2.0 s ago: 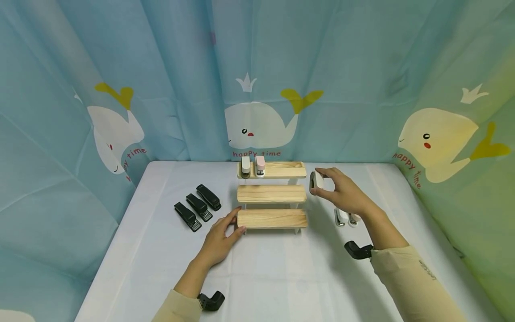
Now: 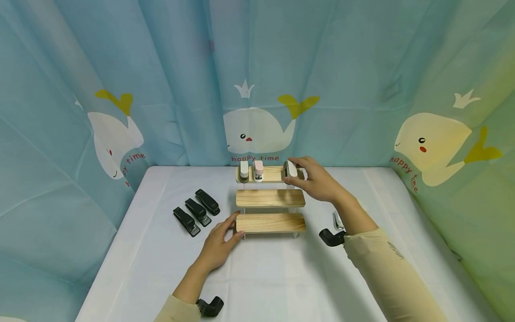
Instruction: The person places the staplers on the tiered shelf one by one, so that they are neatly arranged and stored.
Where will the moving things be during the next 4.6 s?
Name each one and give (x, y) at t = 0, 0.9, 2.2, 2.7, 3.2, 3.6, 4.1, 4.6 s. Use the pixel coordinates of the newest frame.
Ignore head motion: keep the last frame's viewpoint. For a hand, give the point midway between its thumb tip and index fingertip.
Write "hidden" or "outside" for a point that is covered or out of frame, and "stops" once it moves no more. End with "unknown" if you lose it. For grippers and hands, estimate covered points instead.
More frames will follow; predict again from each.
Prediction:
pale gray-green mini stapler: (290, 170) (277, 167) (271, 168) stops
right hand: (297, 168) (282, 165) (276, 165) (276, 166) (276, 166) (277, 167) (283, 169) (290, 170)

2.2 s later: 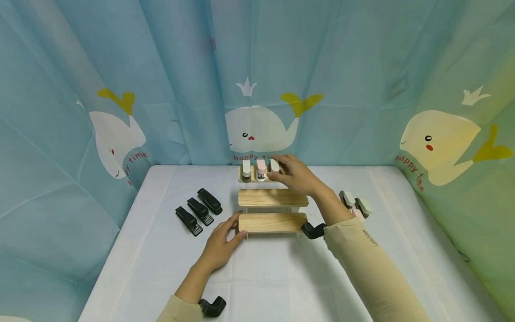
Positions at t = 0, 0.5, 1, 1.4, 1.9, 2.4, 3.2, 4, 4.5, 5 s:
right hand: (279, 164) (278, 165) (279, 165) (280, 166) (286, 168) (293, 170) (308, 170) (323, 174) (331, 177) (339, 181)

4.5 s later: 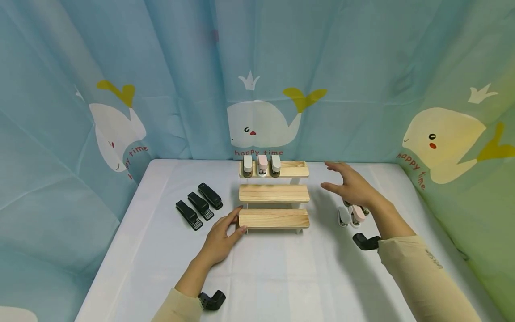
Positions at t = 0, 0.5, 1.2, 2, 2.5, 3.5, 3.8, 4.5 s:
right hand: (333, 174) (341, 178) (350, 186) (355, 193) stops

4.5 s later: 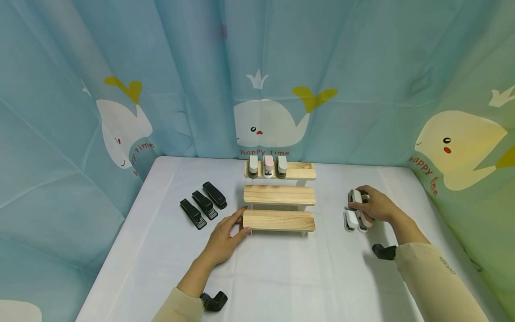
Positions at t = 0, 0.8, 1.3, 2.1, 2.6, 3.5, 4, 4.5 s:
pale gray-green mini stapler: (355, 197) (356, 196) (355, 193) (351, 189) (347, 185) (340, 179) (333, 175) (325, 172)
right hand: (362, 196) (363, 195) (362, 192) (357, 188) (353, 184) (348, 177) (341, 174) (334, 171)

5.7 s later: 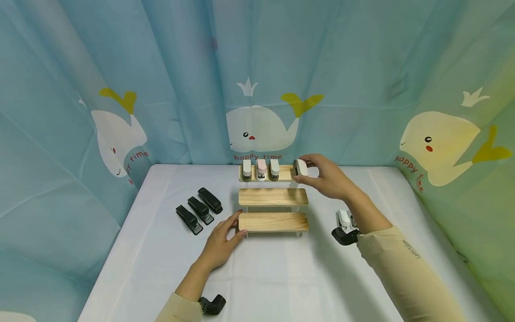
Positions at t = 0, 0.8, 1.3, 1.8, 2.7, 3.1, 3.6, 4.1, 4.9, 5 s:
pale gray-green mini stapler: (300, 169) (294, 169) (291, 168) stops
right hand: (307, 168) (301, 168) (297, 167) (295, 166) (294, 166) (294, 165) (297, 165) (303, 168) (314, 172) (316, 173)

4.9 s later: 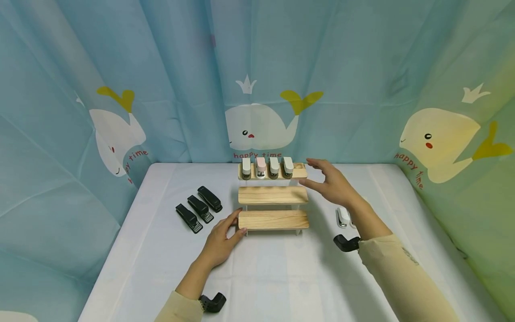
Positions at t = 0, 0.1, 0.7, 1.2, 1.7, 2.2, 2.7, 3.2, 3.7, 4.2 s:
right hand: (313, 170) (316, 171) (325, 179) (338, 191) (346, 204) (349, 212) stops

